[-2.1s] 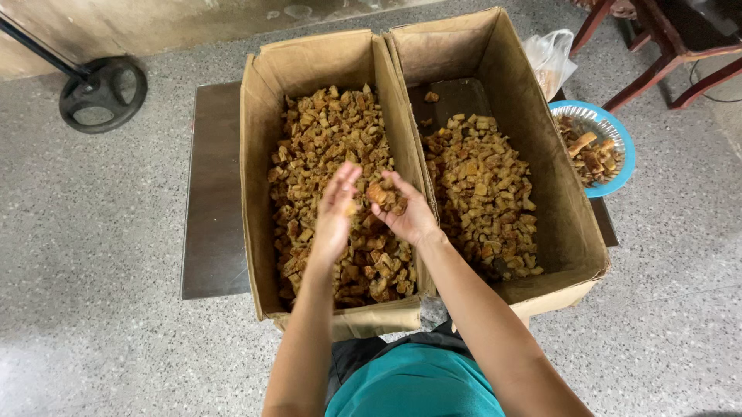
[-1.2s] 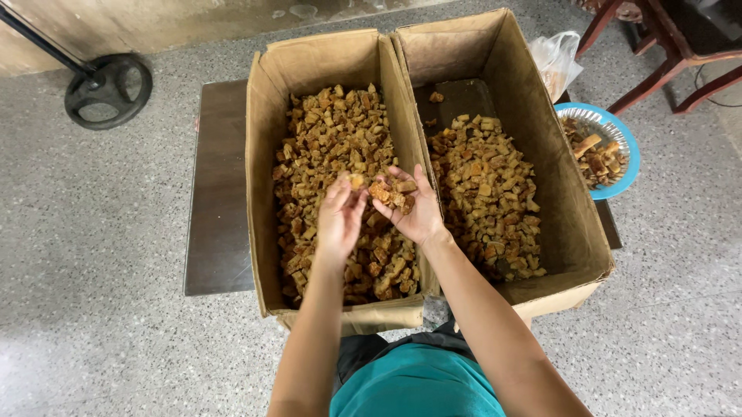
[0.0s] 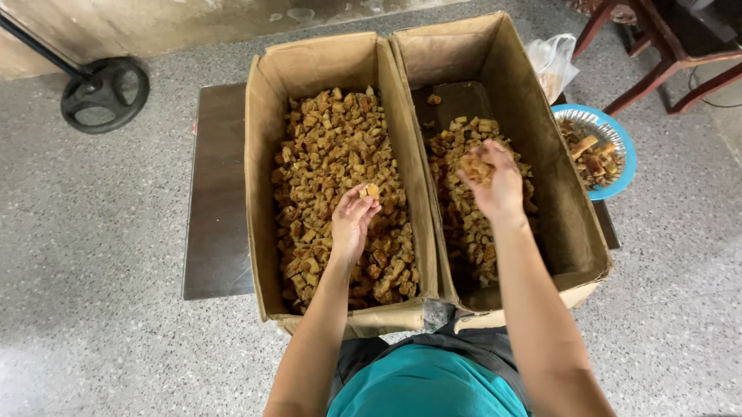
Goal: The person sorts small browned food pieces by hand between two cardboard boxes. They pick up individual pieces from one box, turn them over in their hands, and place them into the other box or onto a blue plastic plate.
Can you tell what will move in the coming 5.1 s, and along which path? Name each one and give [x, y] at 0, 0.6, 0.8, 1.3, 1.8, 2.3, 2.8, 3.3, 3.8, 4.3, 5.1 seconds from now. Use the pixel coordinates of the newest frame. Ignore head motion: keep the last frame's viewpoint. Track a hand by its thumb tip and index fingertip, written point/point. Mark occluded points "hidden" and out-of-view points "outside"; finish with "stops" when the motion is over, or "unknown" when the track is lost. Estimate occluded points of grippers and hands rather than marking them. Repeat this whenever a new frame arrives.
handful of browned food pieces: hidden hidden hidden hidden hidden [392, 193] [394, 201] [395, 198] [381, 207] [372, 205] [381, 205]
left hand: [368, 197]/[365, 184] [370, 199]/[370, 186] [374, 202]/[373, 189] [373, 200]/[373, 191] [352, 194]/[358, 187] [352, 199]/[350, 183] [383, 229]/[364, 204] [351, 209]/[359, 209] [365, 189]/[359, 180] [352, 194]/[358, 184] [364, 184]/[366, 183]
right hand: [493, 146]/[485, 142] [379, 191]/[381, 183] [379, 194]/[378, 187] [386, 194]/[380, 185] [394, 187]/[381, 182] [402, 169]/[387, 168] [394, 179]/[389, 178] [403, 173]/[392, 173] [387, 180]/[369, 189] [377, 196]/[371, 188] [390, 181]/[370, 182]

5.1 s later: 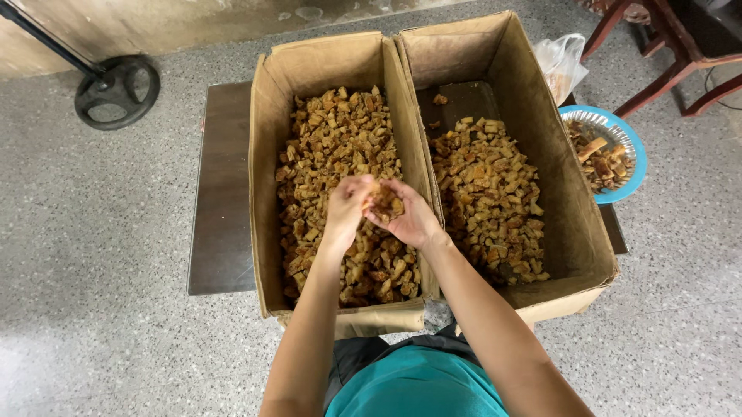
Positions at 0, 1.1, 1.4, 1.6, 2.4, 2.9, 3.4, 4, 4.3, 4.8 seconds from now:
handful of browned food pieces: [385, 203] [486, 148] hidden hidden hidden hidden hidden hidden hidden hidden
handful of browned food pieces: hidden hidden hidden hidden [361, 205] [362, 207] [376, 199] [382, 203] [383, 201] [387, 198]
left hand: [368, 182]/[371, 181] [402, 276]/[394, 225] [395, 264]/[381, 217] [389, 265]/[367, 231] [347, 194]/[362, 198] [353, 186]/[367, 187] [355, 185]/[363, 172] [375, 183]/[379, 165] [367, 162]/[377, 158] [362, 171]/[364, 160]
right hand: [395, 179]/[375, 179] [531, 114]/[519, 129] [469, 128]/[462, 135] [410, 165]/[401, 172] [398, 178]/[387, 183] [400, 174]/[382, 179] [395, 175]/[377, 182] [403, 169]/[375, 187] [400, 172]/[371, 185] [407, 172]/[379, 187]

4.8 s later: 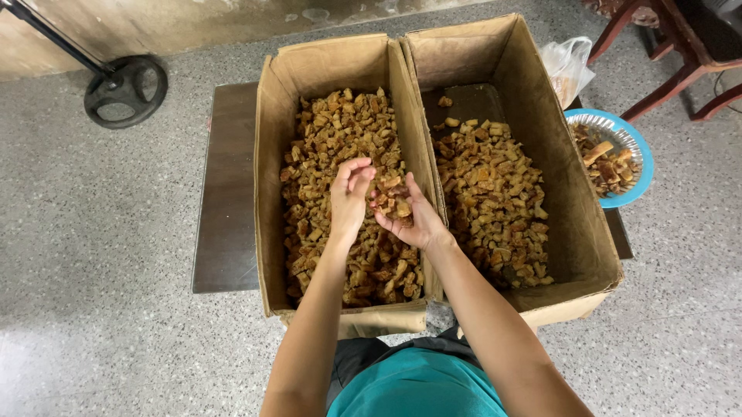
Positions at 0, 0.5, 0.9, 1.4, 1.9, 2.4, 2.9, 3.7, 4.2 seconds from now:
handful of browned food pieces: hidden hidden hidden hidden hidden hidden [371, 210] [387, 208] [392, 204]
left hand: [366, 172]/[368, 161] [381, 189]/[381, 186] [355, 182]/[353, 176] [371, 208]/[363, 192] [391, 205]/[400, 160] [410, 230]/[399, 219] [376, 215]/[375, 198] [378, 185]/[385, 171] [378, 182]/[380, 175]
right hand: [410, 173]/[382, 188] [410, 173]/[380, 185] [406, 174]/[390, 180] [533, 119]/[521, 130] [437, 160]/[414, 160] [424, 170]/[406, 167] [411, 177]/[396, 182] [406, 176]/[370, 184] [407, 183]/[376, 179]

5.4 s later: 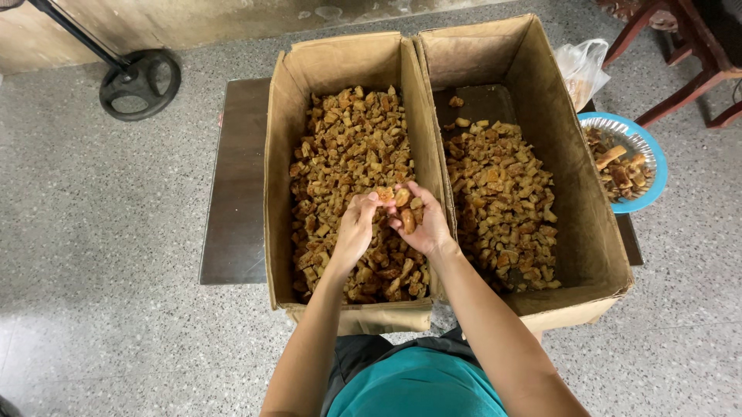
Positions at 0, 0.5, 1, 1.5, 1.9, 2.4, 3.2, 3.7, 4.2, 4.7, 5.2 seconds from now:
handful of browned food pieces: [403, 207] [404, 210] [499, 168] hidden hidden hidden hidden hidden hidden hidden hidden
handful of browned food pieces: hidden hidden hidden hidden hidden [390, 201] [393, 203] [401, 209] [414, 201] [412, 202] [401, 208]
left hand: [371, 196]/[389, 206] [402, 210]/[402, 184] [368, 204]/[350, 190] [400, 230]/[368, 193] [383, 235]/[367, 206] [395, 219]/[397, 193] [385, 209]/[389, 165] [387, 193]/[404, 169] [389, 261]/[385, 231] [355, 229]/[367, 219] [363, 192]/[375, 173]
right hand: [412, 183]/[399, 188] [410, 184]/[391, 186] [517, 142]/[501, 142] [474, 135]/[473, 136] [407, 190]/[408, 192] [413, 185]/[392, 192] [418, 175]/[388, 187] [425, 176]/[387, 184] [425, 179]/[408, 178] [433, 174]/[412, 178] [414, 179]/[396, 185]

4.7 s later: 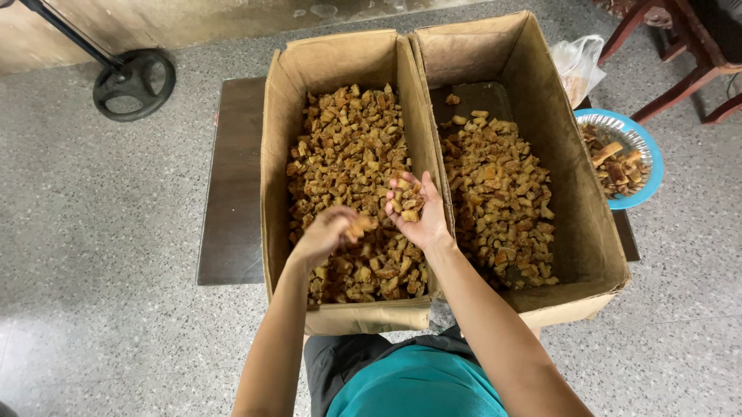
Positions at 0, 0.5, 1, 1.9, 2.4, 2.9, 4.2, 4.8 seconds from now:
handful of browned food pieces: [406, 199] [395, 206] [393, 210] [403, 196] [395, 204] [394, 203] [458, 188] hidden
left hand: [350, 227]/[362, 218] [356, 190]/[368, 171] [363, 179]/[364, 162] [368, 189]/[374, 173] [376, 188]/[373, 180] [364, 183]/[367, 172] [450, 181]/[446, 161] [408, 161]/[417, 152]
right hand: [426, 171]/[405, 176] [408, 176]/[389, 182] [401, 179]/[382, 186] [421, 174]/[398, 171] [391, 186]/[382, 186] [395, 182]/[386, 191] [475, 172]/[453, 169] [481, 153]/[479, 154]

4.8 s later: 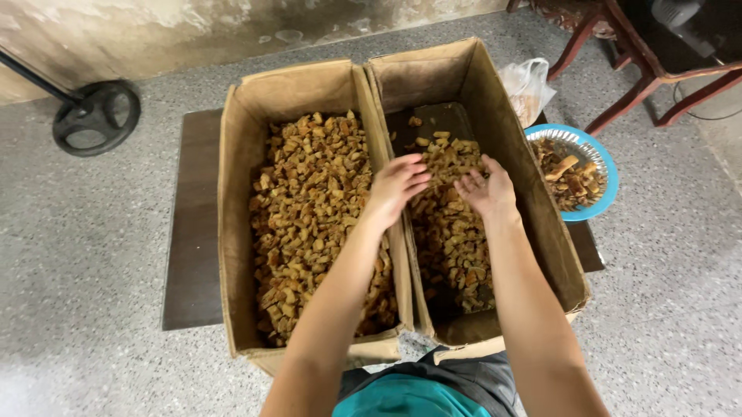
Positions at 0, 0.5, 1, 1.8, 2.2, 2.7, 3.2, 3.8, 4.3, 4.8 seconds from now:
handful of browned food pieces: hidden hidden hidden [384, 208] [390, 203] [393, 201] [396, 207] [405, 199] stops
left hand: [410, 163]/[419, 155] [403, 257]/[383, 220] [397, 247]/[384, 221] [384, 220]/[390, 192] [382, 201]/[379, 188] [358, 181]/[366, 171] [358, 183]/[370, 168] [375, 197]/[372, 182] [412, 251]/[403, 243] [356, 197]/[363, 189]
right hand: [484, 156]/[481, 158] [401, 196]/[401, 198] [401, 194]/[402, 195] [407, 187]/[387, 193] [416, 181]/[379, 186] [419, 179]/[383, 183] [414, 187]/[389, 193] [418, 178]/[399, 180] [425, 181]/[411, 179] [427, 184]/[408, 171]

